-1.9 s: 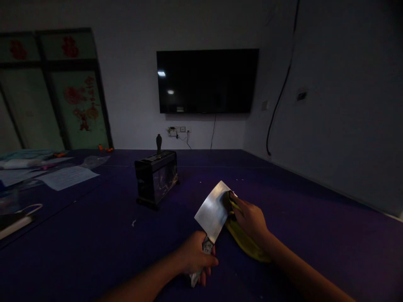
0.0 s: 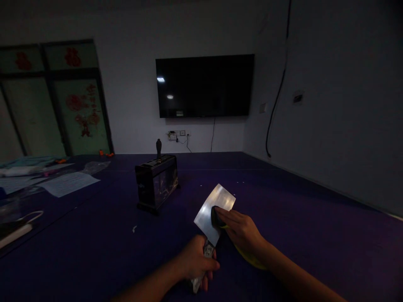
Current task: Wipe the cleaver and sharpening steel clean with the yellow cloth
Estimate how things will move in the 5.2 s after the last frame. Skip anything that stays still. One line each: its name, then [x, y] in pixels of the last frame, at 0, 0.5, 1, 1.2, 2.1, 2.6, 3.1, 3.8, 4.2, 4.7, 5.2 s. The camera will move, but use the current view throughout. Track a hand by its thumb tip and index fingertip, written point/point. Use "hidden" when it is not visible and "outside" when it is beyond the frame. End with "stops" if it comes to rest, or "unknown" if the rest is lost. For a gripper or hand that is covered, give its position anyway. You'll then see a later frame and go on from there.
yellow cloth: [235, 240] [236, 240] [235, 240] [235, 240] [235, 239] [227, 247] [226, 247] [229, 246] [227, 248] [228, 246] [224, 251]
left hand: [221, 269]/[214, 253] [222, 269]/[215, 255] [223, 270]/[215, 255] [222, 270]/[215, 256] [220, 270]/[216, 257] [221, 266]/[214, 265] [222, 267]/[215, 265] [221, 266]/[217, 254] [222, 266]/[218, 262] [222, 267]/[217, 254] [223, 264]/[217, 263]
right hand: [230, 225]/[215, 216] [229, 225]/[215, 214] [229, 226]/[215, 214] [230, 225]/[215, 214] [230, 221]/[217, 209] [220, 242]/[203, 234] [220, 243]/[203, 233] [224, 232]/[208, 220] [221, 246]/[201, 232] [225, 232]/[208, 219] [219, 244]/[200, 230]

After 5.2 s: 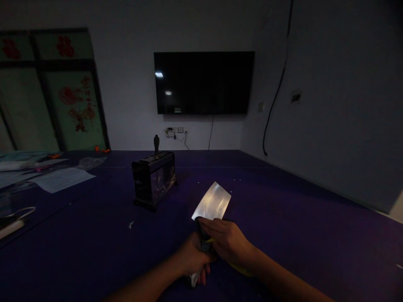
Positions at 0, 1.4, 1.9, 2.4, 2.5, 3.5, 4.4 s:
steel cleaver: [208, 218] [211, 221] [212, 220] [217, 223] [215, 223] [214, 221] [209, 220]
yellow cloth: [221, 246] [225, 244] [223, 247] [233, 239] [229, 241] [226, 243] [224, 244]
left hand: [220, 259]/[214, 258] [215, 263]/[214, 252] [215, 264]/[216, 260] [216, 268]/[217, 256] [216, 268]/[217, 257] [219, 264]/[216, 255] [217, 261]/[214, 255]
right hand: [215, 239]/[198, 226] [220, 228]/[206, 215] [215, 235]/[200, 224] [228, 218]/[217, 205] [223, 223]/[209, 211] [220, 228]/[203, 217] [218, 235]/[201, 223]

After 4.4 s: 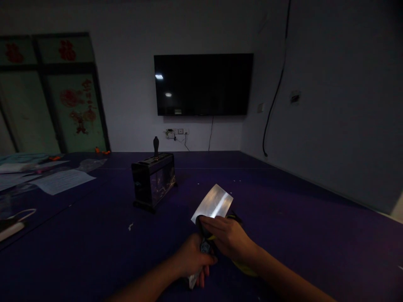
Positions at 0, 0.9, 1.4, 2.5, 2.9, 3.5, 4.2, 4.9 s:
steel cleaver: [208, 221] [211, 225] [211, 225] [213, 226] stops
yellow cloth: [224, 246] [231, 240] [233, 237] [236, 232] [237, 232] [237, 231] [233, 236] [239, 229]
right hand: [218, 236]/[200, 225] [224, 219]/[212, 207] [228, 213]/[218, 202] [233, 208]/[225, 197] [234, 207]/[227, 196] [234, 208]/[226, 196] [228, 218]/[214, 206] [234, 204]/[226, 191]

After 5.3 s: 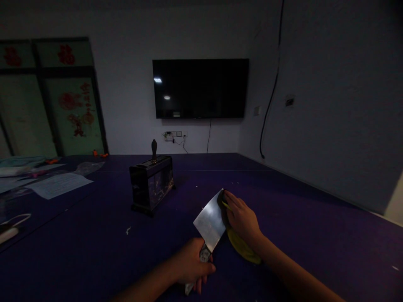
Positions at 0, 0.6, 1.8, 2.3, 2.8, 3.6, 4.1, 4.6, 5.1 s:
yellow cloth: [235, 232] [233, 234] [235, 233] [231, 235] [230, 237] [229, 237] [228, 238] [230, 236] [234, 236]
left hand: [216, 273]/[212, 261] [216, 272]/[211, 259] [212, 274]/[213, 263] [214, 274]/[212, 261] [216, 252]/[212, 257] [215, 268]/[215, 249] [208, 264]/[217, 253] [217, 266]/[218, 269] [218, 273]/[214, 273]
right hand: [230, 208]/[222, 196] [228, 210]/[220, 199] [231, 208]/[223, 196] [224, 215]/[214, 202] [223, 218]/[213, 206] [226, 219]/[216, 204] [223, 221]/[212, 208] [225, 216]/[215, 205] [230, 209]/[222, 199]

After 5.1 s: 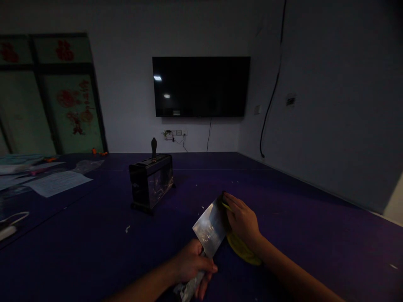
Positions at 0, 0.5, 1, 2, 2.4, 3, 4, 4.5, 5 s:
yellow cloth: [234, 235] [232, 238] [235, 236] [235, 237] [231, 239] [235, 237] [227, 243] [224, 249] [226, 247]
left hand: [218, 272]/[214, 271] [218, 271]/[214, 269] [219, 273]/[213, 272] [219, 273]/[218, 265] [218, 270]/[216, 267] [218, 274]/[218, 264] [219, 268]/[215, 264] [219, 266]/[211, 271] [220, 268]/[213, 270]
right hand: [231, 208]/[222, 198] [225, 215]/[213, 204] [230, 210]/[220, 199] [229, 212]/[220, 200] [223, 219]/[211, 207] [228, 211]/[220, 200] [219, 229]/[204, 215] [218, 236]/[200, 223] [218, 232]/[202, 219]

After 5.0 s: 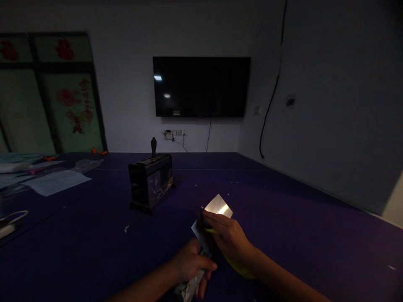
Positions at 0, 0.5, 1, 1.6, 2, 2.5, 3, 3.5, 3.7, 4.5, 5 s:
right hand: [217, 232]/[201, 219] [218, 230]/[202, 217] [216, 236]/[200, 223] [220, 228]/[205, 215] [216, 235]/[200, 224] [216, 240]/[198, 228] [218, 229]/[203, 216] [217, 232]/[201, 219] [217, 230]/[202, 216] [216, 232]/[201, 221] [219, 229]/[203, 217]

